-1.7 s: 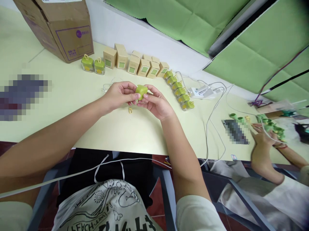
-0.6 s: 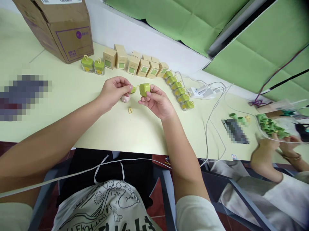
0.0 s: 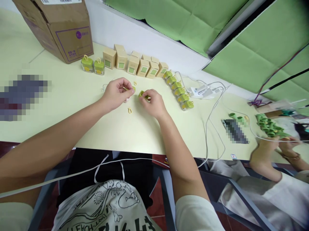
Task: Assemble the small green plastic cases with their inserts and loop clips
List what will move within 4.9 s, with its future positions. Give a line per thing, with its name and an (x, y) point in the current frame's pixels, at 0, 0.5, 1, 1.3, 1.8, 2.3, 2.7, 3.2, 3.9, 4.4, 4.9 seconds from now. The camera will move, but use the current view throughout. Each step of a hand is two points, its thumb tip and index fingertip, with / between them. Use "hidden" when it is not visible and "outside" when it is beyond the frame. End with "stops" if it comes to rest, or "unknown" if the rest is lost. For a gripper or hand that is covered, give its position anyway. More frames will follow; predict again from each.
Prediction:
green plastic case lid: (143, 96) (138, 102) stops
pale yellow loop clip: (135, 83) (135, 83) (137, 76) (152, 81) (146, 97) (148, 94) (150, 93) (152, 91) (147, 96) stops
left hand: (133, 94)/(129, 90) (134, 103)/(135, 104) (134, 105)/(134, 107) (133, 104)/(134, 106) (126, 92)/(125, 90) (126, 92)/(125, 91) (126, 93)/(126, 92) (125, 92)/(126, 92) (120, 85)/(122, 86) (121, 67)/(107, 85) (120, 75)/(115, 85)
right hand: (140, 97)/(142, 98) (142, 86)/(141, 87) (138, 77)/(139, 77) (148, 78)/(151, 84) (142, 90)/(147, 94) (146, 88)/(148, 92) (148, 86)/(151, 90) (146, 90)/(150, 89) (148, 95)/(144, 96) (153, 97)/(145, 95) (150, 96)/(144, 95)

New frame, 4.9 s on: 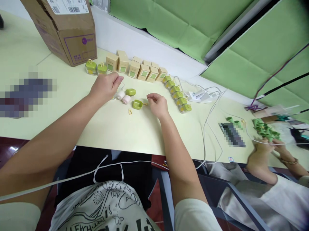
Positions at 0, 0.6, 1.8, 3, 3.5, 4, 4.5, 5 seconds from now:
left hand: (122, 78)/(117, 87) (125, 102)/(130, 101) (124, 101)/(128, 103) (124, 99)/(130, 99) (126, 101)/(130, 102) unknown
right hand: (150, 99)/(145, 98) (148, 104)/(143, 101) (149, 104)/(144, 100) (146, 105)/(143, 102) (146, 105)/(143, 102) (146, 105)/(143, 102) (146, 105)/(144, 105) (145, 98)/(145, 98)

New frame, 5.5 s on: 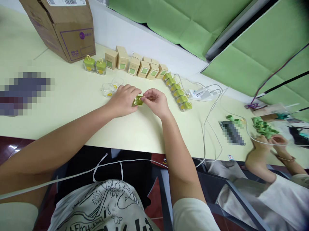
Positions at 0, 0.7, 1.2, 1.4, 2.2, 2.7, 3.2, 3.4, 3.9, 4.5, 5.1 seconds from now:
green plastic case lid: (139, 101) (137, 97) (137, 96) (137, 96) (137, 97) (136, 97) (135, 97) (136, 98) (135, 98) (136, 99) (138, 92)
left hand: (135, 104)/(139, 97) (135, 104)/(139, 95) (137, 105)/(141, 94) (139, 106)/(142, 93) (138, 106)/(143, 94) (139, 108)/(143, 95) (138, 107)/(142, 94) (137, 107)/(142, 95) (137, 107)/(142, 95) (137, 108)/(142, 97) (140, 101)/(139, 88)
right hand: (141, 98)/(143, 97) (140, 97)/(138, 98) (138, 97)/(138, 97) (139, 96)/(138, 96) (141, 99)/(137, 98) (139, 99)/(137, 99) (140, 100)/(136, 100) (140, 100)/(135, 101) (138, 101)/(137, 104) (136, 101)/(134, 104) (137, 102)/(136, 92)

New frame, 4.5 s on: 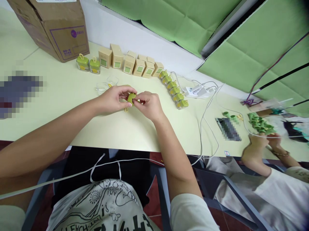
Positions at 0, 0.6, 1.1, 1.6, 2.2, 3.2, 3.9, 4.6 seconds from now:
green plastic case lid: (132, 98) (133, 91) (134, 91) (134, 91) (135, 90) (136, 91) (140, 87) (136, 90)
left hand: (132, 107)/(137, 96) (135, 100)/(134, 87) (135, 101)/(135, 85) (132, 102)/(135, 85) (135, 102)/(132, 84) (136, 102)/(133, 85) (139, 91)/(131, 91) (136, 94)/(131, 97)
right hand: (132, 100)/(129, 103) (133, 101)/(131, 90) (132, 99)/(130, 92) (132, 98)/(131, 95) (131, 97)/(130, 94) (132, 98)/(131, 94) (134, 93)/(133, 90) (136, 83)/(135, 94)

